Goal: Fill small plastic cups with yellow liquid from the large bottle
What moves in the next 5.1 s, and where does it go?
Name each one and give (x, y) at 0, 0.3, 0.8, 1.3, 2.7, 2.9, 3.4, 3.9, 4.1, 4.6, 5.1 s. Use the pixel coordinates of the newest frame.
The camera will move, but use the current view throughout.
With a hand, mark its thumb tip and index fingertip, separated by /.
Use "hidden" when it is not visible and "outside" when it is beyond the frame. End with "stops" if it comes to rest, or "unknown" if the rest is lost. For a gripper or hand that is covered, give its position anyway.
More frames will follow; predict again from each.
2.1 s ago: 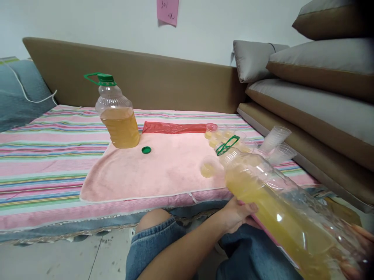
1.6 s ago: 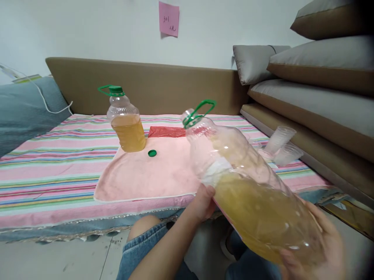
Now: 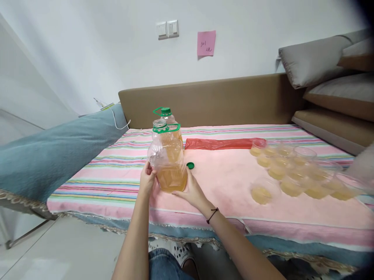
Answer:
small clear plastic cup: (262, 192) (262, 192) (262, 192) (263, 186) (245, 144) stops
left hand: (155, 170)/(156, 156) (127, 161)/(122, 154) (244, 178)/(244, 181) (276, 193)/(260, 178) (251, 142)/(237, 135) (270, 134)/(258, 128) outside outside outside outside outside
right hand: (173, 194)/(185, 165) (216, 196)/(221, 171) (290, 194)/(282, 182) (282, 196)/(271, 185) (271, 219)/(277, 206) (313, 193)/(324, 199) outside outside outside outside outside

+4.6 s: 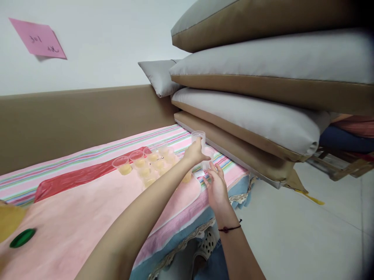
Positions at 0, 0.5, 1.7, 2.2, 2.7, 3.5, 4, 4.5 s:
small clear plastic cup: (205, 156) (167, 156) (120, 233) (120, 233) (120, 233) (120, 233) hidden hidden
left hand: (211, 160)/(203, 139) (171, 162)/(160, 135) (14, 251)/outside unknown
right hand: (209, 170)/(215, 163) (208, 173)/(215, 168) (168, 201)/(187, 181) outside/(40, 262) outside outside unknown

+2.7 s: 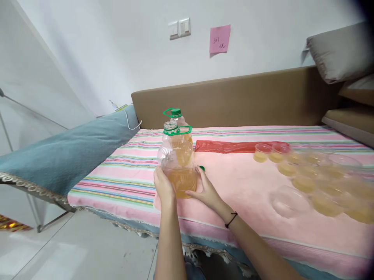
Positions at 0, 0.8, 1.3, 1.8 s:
large uncapped plastic bottle with pink label: (177, 163) (206, 161) (299, 220) outside
left hand: (158, 167)/(165, 166) (179, 167)/(182, 159) (280, 263)/(282, 194) outside
right hand: (186, 191)/(195, 165) (201, 202)/(211, 164) unknown

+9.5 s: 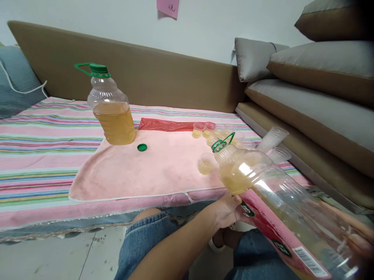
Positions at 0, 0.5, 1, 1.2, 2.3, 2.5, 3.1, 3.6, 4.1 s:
large uncapped plastic bottle with pink label: (283, 208) (253, 195) (142, 158) (113, 149) (100, 146) (99, 143) stops
small clear plastic cup: (206, 164) (206, 164) (206, 164) (206, 164) (206, 164) (206, 164) (206, 164) (206, 163) (200, 142)
left hand: (245, 194)/(259, 196) (210, 192)/(231, 179) (77, 162)/(139, 141) (46, 165)/(113, 139) (93, 156)/(80, 142) (73, 154)/(56, 140) (191, 166)/(186, 151) (212, 169)/(203, 155) (206, 146)/(199, 137)

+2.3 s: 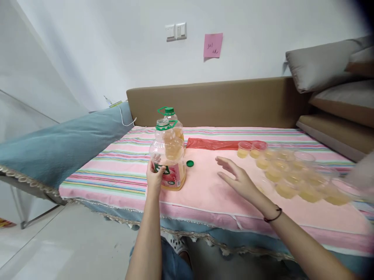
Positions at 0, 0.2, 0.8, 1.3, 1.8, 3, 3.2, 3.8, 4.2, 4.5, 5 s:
small clear plastic cup: (262, 189) (262, 189) (262, 189) (259, 184) (250, 159) (249, 153) stops
small clear plastic cup: hidden hidden hidden hidden hidden hidden hidden outside outside outside (263, 164)
left hand: (166, 164)/(157, 154) (158, 162)/(147, 153) (242, 183)/(235, 168) (268, 191)/(254, 174) (257, 164)/(247, 153) (316, 154)/(294, 142) outside outside outside outside (283, 172)/(264, 148)
right hand: (219, 172)/(216, 159) (255, 176)/(253, 164) (278, 191)/(273, 182) (278, 193)/(270, 182) (278, 195)/(266, 185) (280, 201)/(273, 191) (292, 200)/(288, 196) outside outside outside outside

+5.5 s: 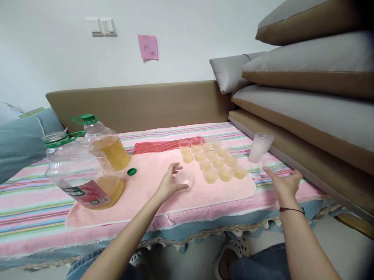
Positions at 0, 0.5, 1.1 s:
left hand: (188, 186)/(180, 166) (154, 172)/(141, 158) (36, 192)/(40, 187)
right hand: (263, 167)/(292, 168) (257, 165)/(297, 156) (131, 194)/(140, 174)

